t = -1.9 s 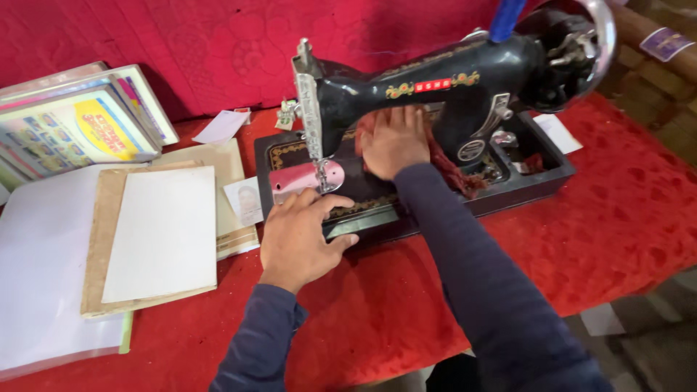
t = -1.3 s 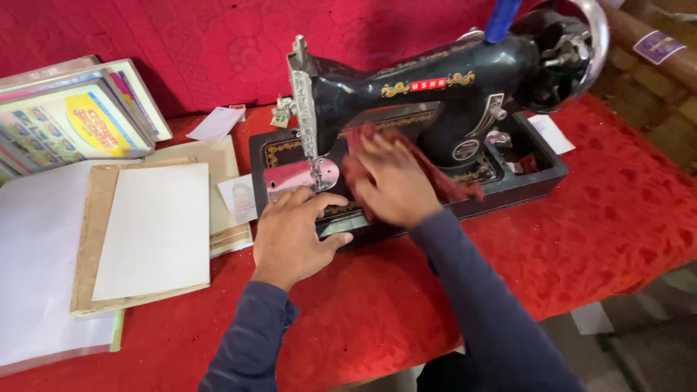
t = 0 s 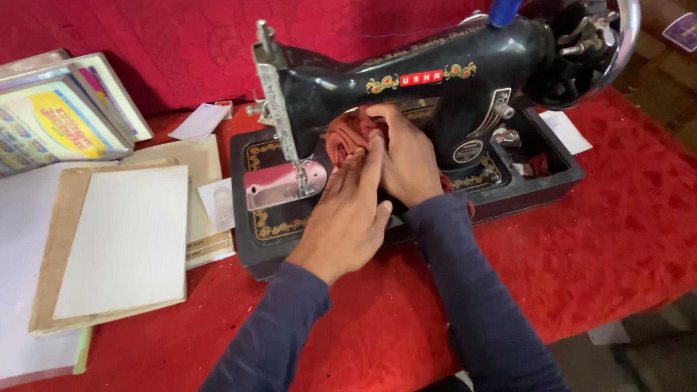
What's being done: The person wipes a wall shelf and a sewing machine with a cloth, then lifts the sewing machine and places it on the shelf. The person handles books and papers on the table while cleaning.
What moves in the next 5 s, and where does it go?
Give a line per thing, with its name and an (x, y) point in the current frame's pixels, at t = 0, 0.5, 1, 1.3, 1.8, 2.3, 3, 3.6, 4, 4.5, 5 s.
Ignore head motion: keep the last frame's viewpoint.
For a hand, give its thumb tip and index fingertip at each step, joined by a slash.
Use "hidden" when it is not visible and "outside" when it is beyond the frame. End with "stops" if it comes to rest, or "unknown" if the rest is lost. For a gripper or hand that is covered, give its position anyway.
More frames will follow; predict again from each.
dark red cloth: (354, 136) (412, 131) (390, 166) (380, 195) (383, 194) (498, 165) (487, 167) (536, 160) (506, 157) (513, 148) (443, 177)
left hand: (384, 206)/(369, 141) (410, 133)/(414, 112) (410, 124)/(416, 112) (369, 173)/(389, 146) (360, 192)/(352, 148) (401, 209)/(375, 157) (409, 201)/(380, 158) (412, 208)/(379, 153) (412, 206)/(380, 158) (408, 198)/(381, 158) (406, 204)/(371, 148)
right hand: (374, 135)/(374, 112) (424, 156)/(417, 157) (415, 159)/(411, 162) (399, 147)/(395, 134) (388, 211)/(395, 189) (516, 163)/(521, 147) (503, 149)/(490, 136) (558, 161)/(557, 143) (510, 110)/(509, 96) (543, 135)/(533, 115) (458, 190)/(457, 152)

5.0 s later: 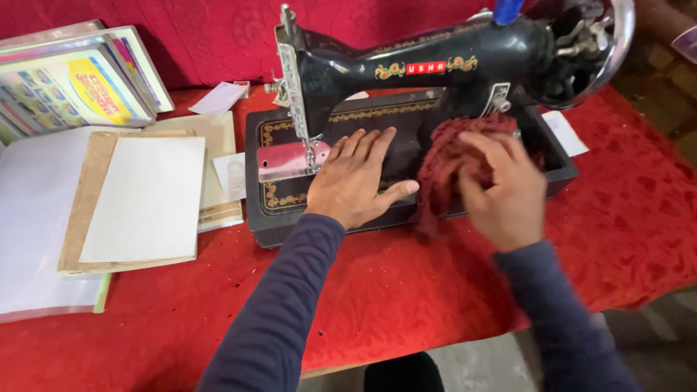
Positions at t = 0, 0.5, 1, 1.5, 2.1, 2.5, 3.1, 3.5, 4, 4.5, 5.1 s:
dark red cloth: (452, 161) (401, 200) (445, 191) (375, 191) (231, 190) (237, 191) (237, 202) stops
white sheet with worn brown paper folder: (139, 200) (139, 200) (139, 200) (139, 200) (139, 200) (139, 200) (139, 200) (167, 210) (190, 205) (93, 93) (104, 101)
left hand: (415, 184)/(386, 130) (392, 161)/(379, 124) (395, 167)/(379, 129) (258, 232)/(244, 204) (217, 225)/(221, 205) (263, 232)/(232, 208) (171, 234)/(93, 209) (149, 221)/(100, 227) (184, 212)/(110, 204) (69, 96)/(57, 38) (90, 102)/(79, 40)
right hand: (464, 175)/(467, 138) (380, 208)/(393, 167) (374, 198)/(382, 168) (367, 201)/(371, 174) (233, 194)/(225, 164) (239, 198)/(237, 170) stops

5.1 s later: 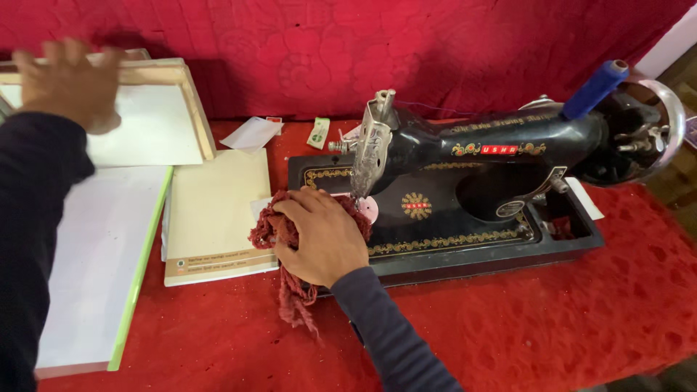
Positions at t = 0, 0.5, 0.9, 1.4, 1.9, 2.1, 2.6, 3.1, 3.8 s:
dark red cloth: (279, 237) (276, 240) (289, 262) (415, 226) (375, 201) (391, 241) (282, 266) (287, 268) (529, 175)
white sheet with worn brown paper folder: (131, 120) (94, 118) (93, 125) stops
small portrait photo card: (260, 209) (260, 209) (260, 209) (260, 209) (260, 209) (257, 214) (191, 211) (182, 226) (182, 226)
left hand: (114, 119)/(114, 57) (204, 138)/(168, 62) (280, 204)/(281, 200) (341, 259)/(313, 218) (337, 252)/(292, 203) (336, 249)/(282, 201) (264, 232)/(224, 221) (295, 243)/(262, 200) (372, 275)/(324, 211)
right hand: (279, 241)/(280, 204) (278, 242)/(280, 207) (279, 259)/(283, 222) (418, 214)/(422, 192) (387, 186)/(385, 170) (406, 235)/(407, 205) (287, 270)/(279, 239) (290, 269)/(281, 232) (537, 201)/(549, 167)

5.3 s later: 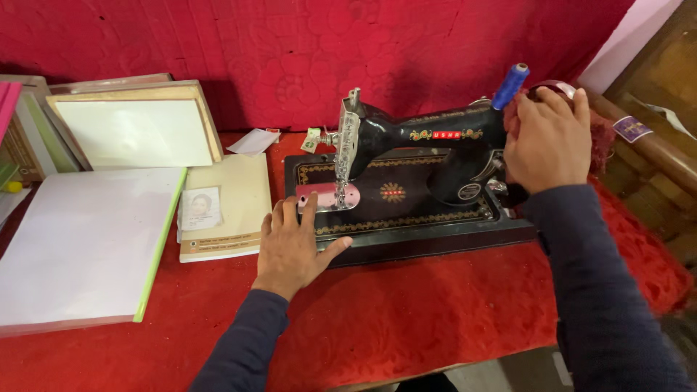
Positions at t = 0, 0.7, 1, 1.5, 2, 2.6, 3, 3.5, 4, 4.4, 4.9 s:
dark red cloth: (594, 142) (623, 172) (569, 118) (562, 119) (556, 112) (611, 119) (589, 147) (571, 140) (571, 148) (565, 156) (552, 148)
right hand: (518, 123)/(523, 106) (572, 136)/(567, 122) (556, 104)/(550, 94) (578, 106)/(576, 94) (529, 67)/(527, 91) (623, 87)/(602, 91) (575, 113)/(615, 96) (553, 105)/(575, 95) (570, 126)/(577, 107) (561, 129)/(561, 118) (551, 106)/(579, 97)

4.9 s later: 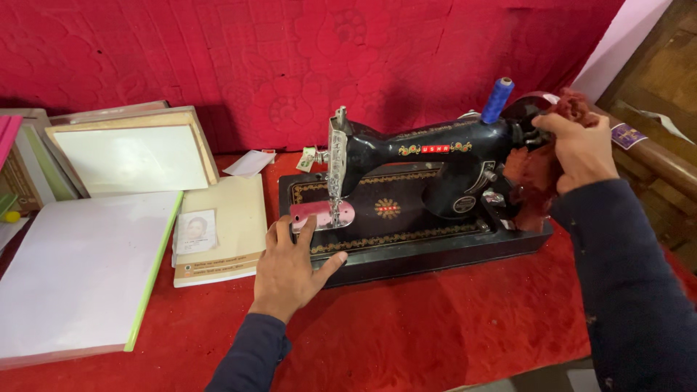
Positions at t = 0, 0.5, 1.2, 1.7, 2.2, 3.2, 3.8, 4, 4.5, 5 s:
dark red cloth: (544, 158) (549, 166) (553, 170) (553, 118) (537, 199) (478, 235) (294, 226) (279, 279) (169, 251) (214, 269)
left hand: (343, 257)/(309, 219) (342, 258)/(309, 220) (343, 256)/(310, 218) (340, 257)/(308, 216) (340, 256)/(308, 216) (303, 230)/(283, 207) (277, 239)/(267, 223) (214, 240)/(205, 236) (238, 260)/(225, 251) (274, 252)/(259, 237)
right hand: (539, 117)/(566, 107) (562, 131)/(556, 122) (574, 127)/(568, 124) (569, 112)/(567, 98) (547, 202)/(543, 200) (418, 245)/(427, 229) (300, 240)/(295, 215) (270, 298)/(277, 260) (284, 296)/(309, 266) (305, 263)/(332, 236)

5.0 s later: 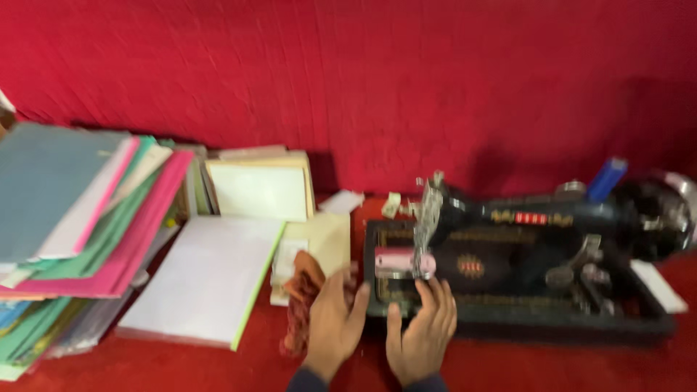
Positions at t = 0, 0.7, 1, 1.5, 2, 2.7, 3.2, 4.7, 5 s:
black sewing machine: (528, 250) (528, 250) (533, 237) (515, 240) (505, 228) (516, 216) (522, 218) outside outside
left hand: (365, 289)/(352, 271) (394, 250)/(362, 252) (397, 245)/(369, 242) (395, 243)/(369, 243) (404, 234)/(383, 250) (384, 237)/(374, 243) (385, 244)/(382, 248) (249, 23)/(239, 53) outside
right hand: (394, 305)/(423, 283) (657, 281)/(690, 275) (627, 267)/(651, 271) (639, 272)/(662, 278) (638, 262)/(643, 252) (639, 269)/(636, 266) (644, 267)/(645, 264) outside outside

